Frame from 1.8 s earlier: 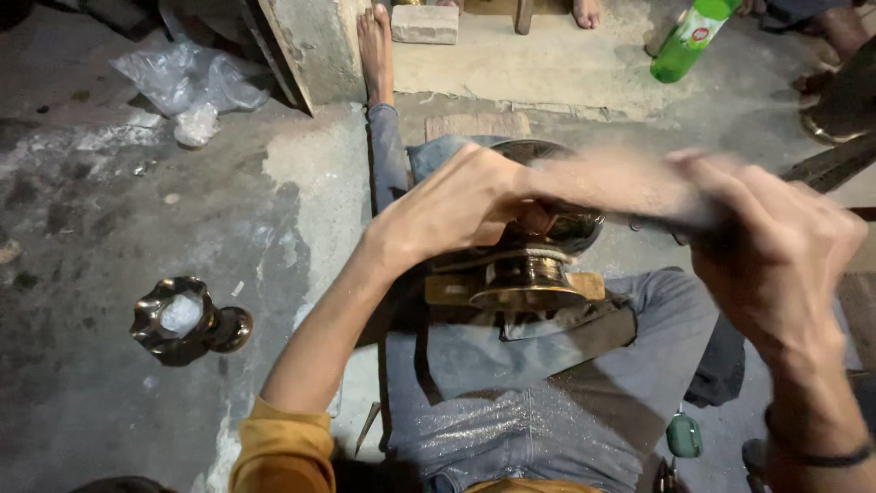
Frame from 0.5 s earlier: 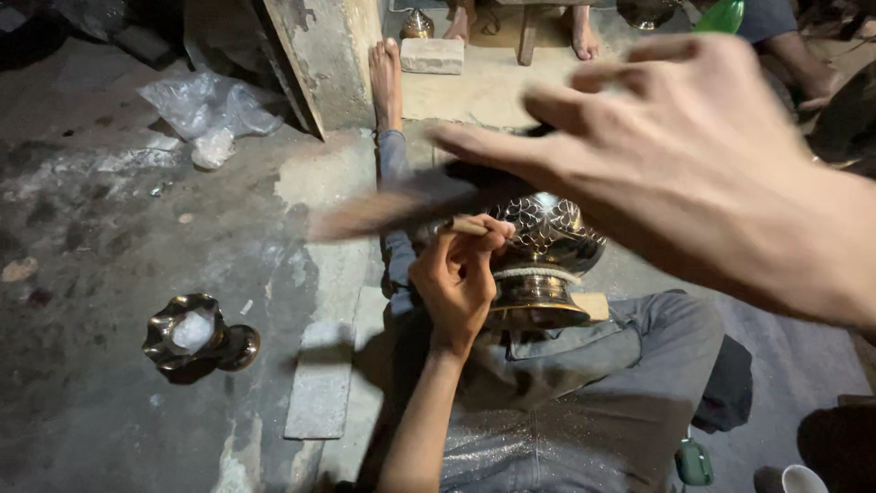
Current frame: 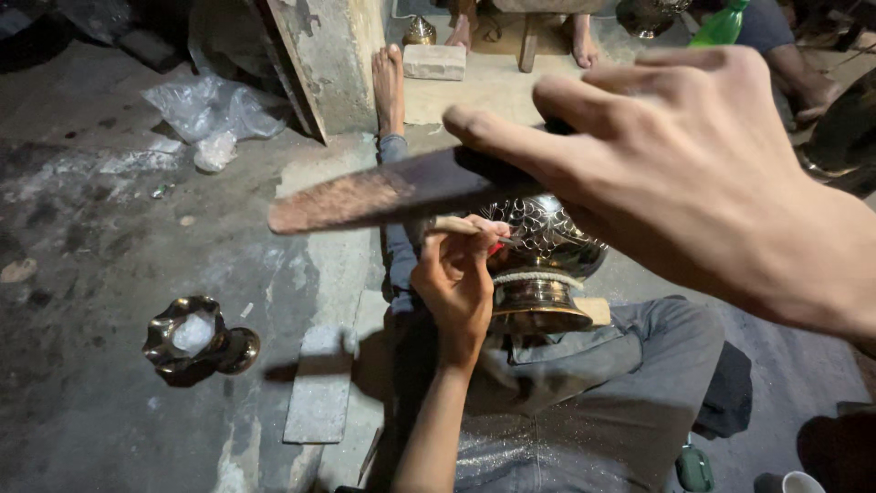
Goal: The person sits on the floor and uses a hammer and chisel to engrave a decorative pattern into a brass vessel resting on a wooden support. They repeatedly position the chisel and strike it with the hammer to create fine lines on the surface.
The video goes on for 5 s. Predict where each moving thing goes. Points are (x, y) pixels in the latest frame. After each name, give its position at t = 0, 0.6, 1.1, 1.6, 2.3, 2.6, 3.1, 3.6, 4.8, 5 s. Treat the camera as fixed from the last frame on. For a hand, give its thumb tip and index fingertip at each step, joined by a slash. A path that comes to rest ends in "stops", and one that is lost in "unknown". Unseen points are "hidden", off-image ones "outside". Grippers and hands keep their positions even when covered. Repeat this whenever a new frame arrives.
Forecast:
flat wooden mallet stick: (424, 185) (518, 111) (538, 154) (620, 175) (789, 211) outside (709, 195) (778, 216) (859, 120) (805, 139)
small engraving chisel: (469, 229) (512, 213) (526, 216) (482, 216) (591, 207) (591, 208) (626, 215) (663, 222) (652, 209) (641, 212)
left hand: (486, 227)/(476, 229) (515, 221)/(523, 215) (518, 225)/(537, 205) (506, 218)/(499, 210) (570, 223)/(602, 187) (574, 225)/(601, 193) (620, 233)/(614, 229) (629, 239)/(658, 207) (604, 236)/(645, 195) (597, 236)/(632, 200)
right hand: (546, 163)/(473, 110) (611, 113)/(574, 62) (609, 146)/(562, 97) (692, 211)/(664, 146) (727, 258)/(739, 249) (768, 199)/(799, 137) (793, 190)/(844, 105) (818, 245)/(849, 161) (801, 195)/(801, 157) (786, 174)/(812, 142)

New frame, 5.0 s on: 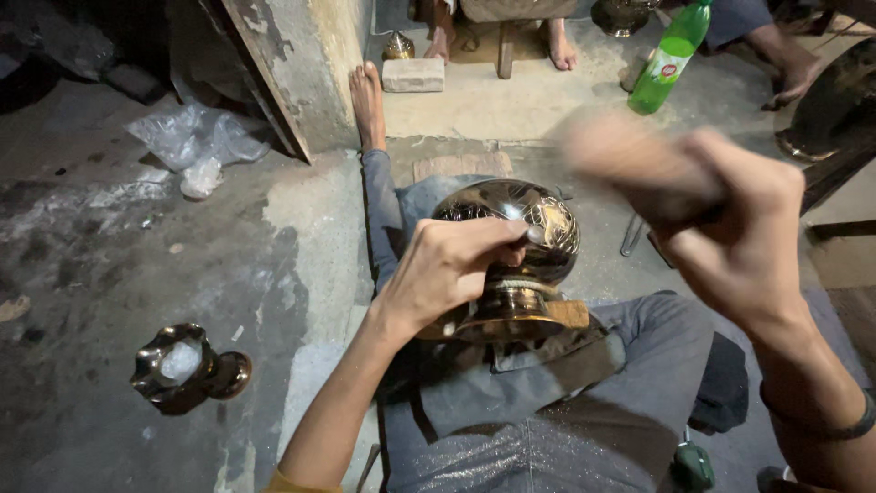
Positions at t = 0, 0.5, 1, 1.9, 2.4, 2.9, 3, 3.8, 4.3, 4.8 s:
flat wooden mallet stick: (646, 171) (610, 158) (510, 223) (704, 147) (684, 140) (696, 113) (696, 97) (534, 162) (545, 230) (661, 196)
small engraving chisel: (530, 236) (507, 234) (467, 258) (439, 245) (443, 244) (442, 245) (442, 248) (488, 241) (495, 238) (503, 234)
left hand: (492, 257)/(521, 224) (468, 256)/(498, 222) (477, 251)/(477, 247) (464, 247)/(455, 246) (467, 247)/(454, 245) (465, 246)/(454, 245) (464, 248)/(453, 248) (486, 254)/(492, 239) (489, 268)/(509, 247) (472, 263)/(505, 223)
right hand: (636, 203)/(650, 174) (641, 194)/(612, 157) (621, 197)/(573, 154) (707, 142)/(693, 92) (681, 134)/(671, 85) (669, 145)/(642, 111) (660, 163)/(626, 126) (571, 211)/(558, 150) (612, 242)/(580, 183) (609, 255)/(641, 208)

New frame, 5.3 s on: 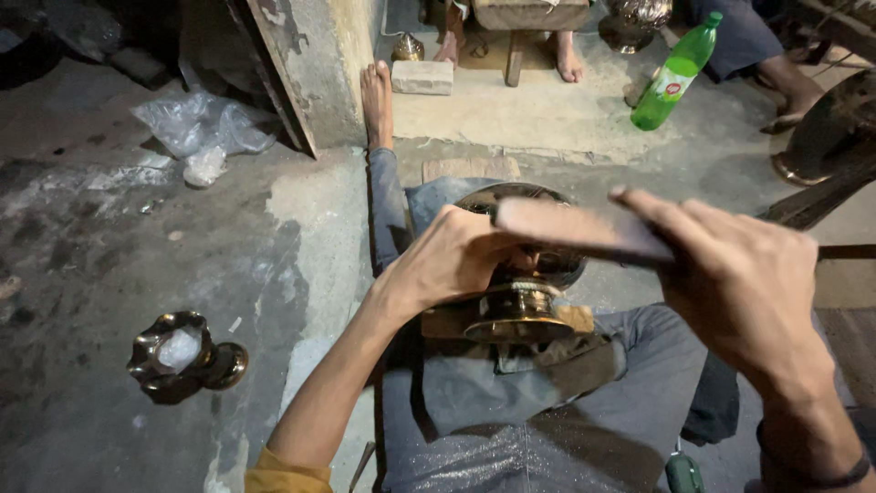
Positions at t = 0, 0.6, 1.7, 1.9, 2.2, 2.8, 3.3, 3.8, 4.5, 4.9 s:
flat wooden mallet stick: (595, 233) (606, 202) (651, 212) (639, 218) (653, 210) (666, 218) (660, 286) (656, 235) (710, 228) (759, 295)
small engraving chisel: (536, 233) (535, 244) (426, 162) (429, 169) (429, 164) (475, 245) (434, 237) (435, 187) (470, 169) (631, 233)
round engraved brass vessel: (517, 260) (517, 260) (517, 260) (523, 262) (531, 258) stops
left hand: (518, 256)/(531, 246) (518, 259)/(531, 231) (444, 160)/(433, 154) (452, 170)/(435, 162) (446, 164)/(431, 159) (502, 250)/(490, 245) (452, 241)/(439, 234) (463, 186)/(448, 179) (495, 181)/(492, 170) (584, 250)/(658, 223)
right hand: (659, 232)/(648, 192) (652, 226)/(643, 159) (603, 237)/(613, 217) (593, 240)/(599, 232) (604, 231)/(611, 223) (627, 248)/(644, 228) (626, 298)/(635, 286) (621, 265)/(635, 240) (656, 250)/(674, 228) (684, 298)/(694, 299)

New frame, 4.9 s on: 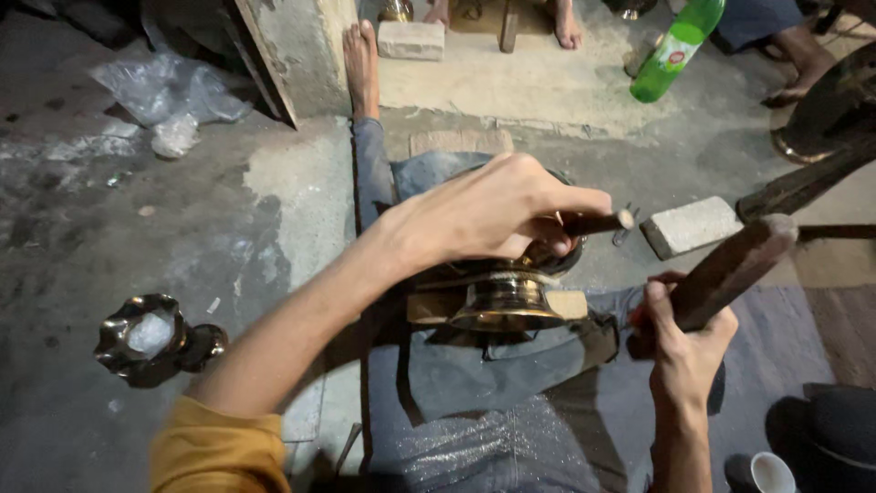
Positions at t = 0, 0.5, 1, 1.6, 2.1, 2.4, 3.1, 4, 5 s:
flat wooden mallet stick: (719, 281) (783, 281) (746, 298) (693, 295) (730, 330) (640, 296) (675, 286) (811, 320) (822, 166)
small engraving chisel: (595, 223) (609, 245) (605, 267) (593, 273) (579, 280) (570, 278) (550, 260) (530, 185) (569, 213)
left hand: (550, 240)/(621, 214) (557, 243)/(635, 235) (553, 255)/(616, 251) (549, 250)/(612, 260) (534, 242)/(607, 269) (522, 243)/(593, 266) (481, 235)/(564, 244) (517, 211)/(540, 194) (506, 210)/(574, 202)
right hand: (649, 283)/(658, 283) (689, 264)/(711, 255) (665, 288)/(677, 279) (644, 276)/(670, 259) (634, 274)/(667, 273) (620, 273)/(632, 278) (633, 264)/(662, 249) (710, 281)/(786, 253) (675, 170)/(711, 148)

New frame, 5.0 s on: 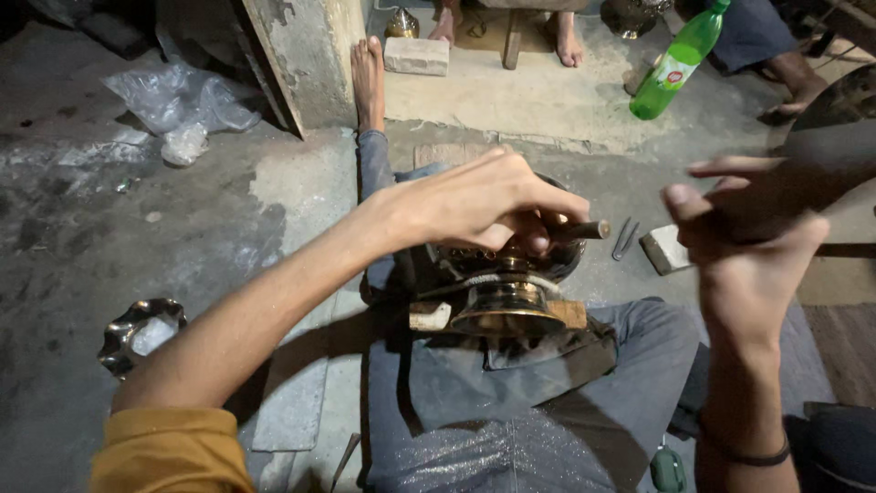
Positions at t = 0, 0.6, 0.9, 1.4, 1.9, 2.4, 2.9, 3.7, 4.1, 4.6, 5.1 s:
flat wooden mallet stick: (787, 194) (654, 144) (620, 75) (525, 105) (658, 131) (652, 196) (725, 178) (632, 178) (678, 100) (668, 55) (651, 132)
small engraving chisel: (578, 231) (488, 200) (486, 202) (499, 199) (535, 205) (566, 224) (591, 210) (538, 195) (508, 206) (507, 203) (552, 203)
left hand: (522, 229)/(582, 222) (491, 216)/(497, 199) (495, 216)/(493, 205) (503, 221)/(510, 202) (503, 234)/(532, 194) (530, 245)/(555, 223) (557, 237)/(592, 203) (525, 216)/(549, 182) (502, 219)/(510, 192) (522, 218)/(522, 213) (542, 218)/(552, 204)
right hand: (669, 196)/(698, 178) (635, 177)/(644, 156) (637, 109)/(637, 78) (597, 105)/(571, 83) (656, 177)/(634, 118) (695, 228)/(668, 163) (673, 186)/(700, 159) (659, 212)/(649, 156) (661, 137)/(667, 86) (716, 86)/(702, 53) (690, 149)/(651, 112)

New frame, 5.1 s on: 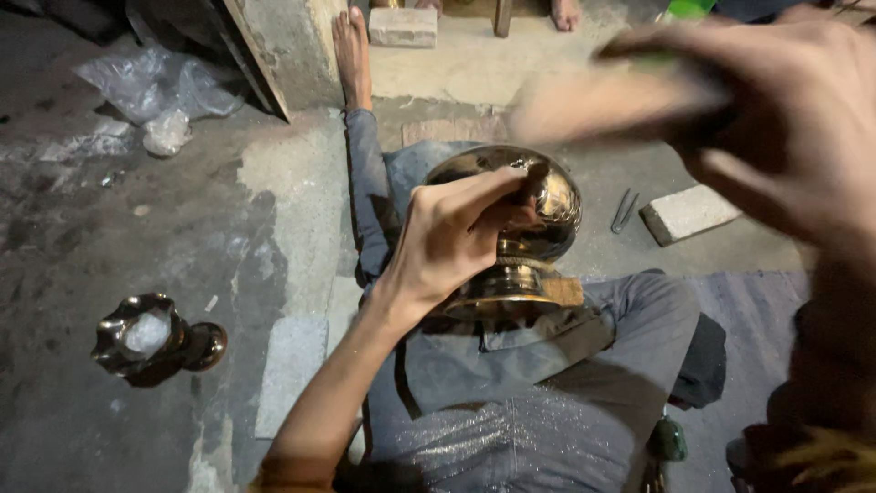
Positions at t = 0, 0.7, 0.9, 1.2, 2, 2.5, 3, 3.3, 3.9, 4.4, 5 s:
flat wooden mallet stick: (630, 107) (703, 156) (793, 124) (791, 108) (645, 139) (787, 116) (709, 222) (706, 319) (693, 195) (444, 181) (435, 200)
small engraving chisel: (531, 183) (589, 189) (587, 193) (578, 188) (552, 176) (586, 187) (525, 187) (432, 202) (476, 208) (447, 227) (440, 245)
left hand: (521, 200)/(531, 185) (553, 211)/(593, 179) (553, 215)/(591, 186) (541, 210)/(581, 177) (515, 195)/(547, 162) (547, 211)/(584, 172) (511, 190)/(553, 175) (459, 215)/(451, 195) (466, 219)/(486, 195) (464, 218)/(477, 211) (458, 236)/(451, 226)
right hand: (670, 124)/(629, 86) (643, 174)/(663, 148) (680, 150)/(698, 124) (677, 155)/(680, 134) (681, 143)/(676, 85) (711, 130)/(725, 106) (670, 231)/(692, 226) (655, 310)/(670, 309) (686, 219)/(715, 204) (615, 139)/(544, 95) (560, 167)/(450, 116)

